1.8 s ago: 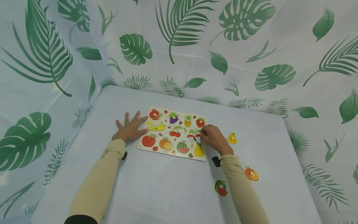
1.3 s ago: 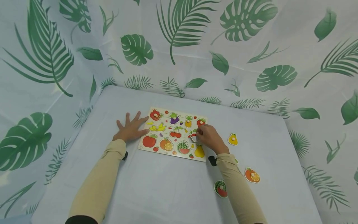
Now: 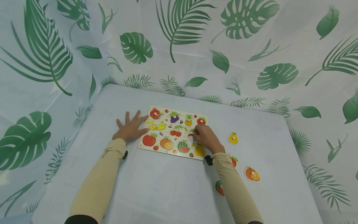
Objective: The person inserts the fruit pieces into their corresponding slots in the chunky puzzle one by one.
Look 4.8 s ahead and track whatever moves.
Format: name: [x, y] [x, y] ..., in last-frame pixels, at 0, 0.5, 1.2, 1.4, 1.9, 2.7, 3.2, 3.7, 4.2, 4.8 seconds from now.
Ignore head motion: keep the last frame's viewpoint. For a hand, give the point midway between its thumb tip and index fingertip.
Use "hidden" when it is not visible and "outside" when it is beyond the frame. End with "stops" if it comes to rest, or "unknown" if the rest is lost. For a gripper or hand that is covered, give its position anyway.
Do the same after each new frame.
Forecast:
red apple puzzle piece: [233, 162] [233, 162] [233, 162] [233, 162] [233, 162] [233, 162] [231, 161] [230, 160] [229, 160] [218, 154]
right hand: [199, 134] [198, 134] [199, 135] [202, 135] [215, 138] [228, 149] [233, 158] [235, 161] [234, 160] [224, 154]

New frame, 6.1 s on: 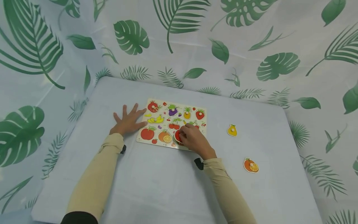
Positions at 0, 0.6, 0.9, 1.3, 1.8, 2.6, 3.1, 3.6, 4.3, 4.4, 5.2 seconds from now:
red apple puzzle piece: [180, 136] [160, 133] [152, 132] [148, 132] stops
right hand: [186, 135] [165, 133] [158, 132] [153, 130] [149, 128] [149, 129] [150, 130] [161, 131] [192, 133] [198, 134] [242, 150]

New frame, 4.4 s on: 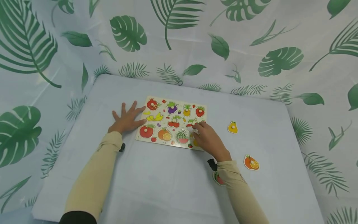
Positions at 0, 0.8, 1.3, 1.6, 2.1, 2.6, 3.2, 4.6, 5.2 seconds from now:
orange fruit puzzle piece: [251, 163] [251, 163] [250, 163] [250, 163] [250, 163] [244, 157] [230, 150] [190, 139] [173, 136]
right hand: [198, 132] [242, 148] [256, 160] [256, 163] [256, 163] [250, 157] [237, 150] [197, 139] [180, 136]

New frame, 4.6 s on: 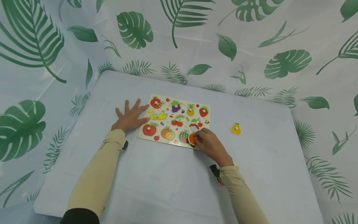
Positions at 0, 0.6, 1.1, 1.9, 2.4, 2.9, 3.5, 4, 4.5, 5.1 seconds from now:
orange fruit puzzle piece: [194, 139] [176, 136] [167, 134] stops
right hand: [201, 139] [183, 136] [173, 133] [172, 133] [172, 133] [172, 133] [175, 134] [186, 136] [204, 144] [221, 154]

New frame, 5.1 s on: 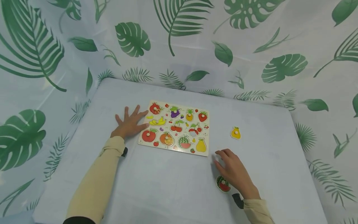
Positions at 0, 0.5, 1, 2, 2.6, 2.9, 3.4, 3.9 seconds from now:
watermelon puzzle piece: [223, 184] [223, 184] [223, 184] [222, 181] [218, 174] [216, 170] [210, 161] [201, 153]
right hand: [220, 158] [228, 169] [230, 178] [227, 183] [225, 175] [223, 171] [216, 161] [206, 154]

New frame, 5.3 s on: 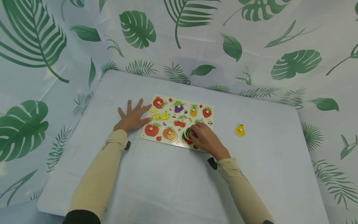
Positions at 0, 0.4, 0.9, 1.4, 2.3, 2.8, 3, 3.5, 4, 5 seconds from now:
right hand: [195, 135] [193, 134] [191, 137] [191, 138] [191, 137] [202, 135] [206, 136] [219, 133] [231, 131] [245, 128]

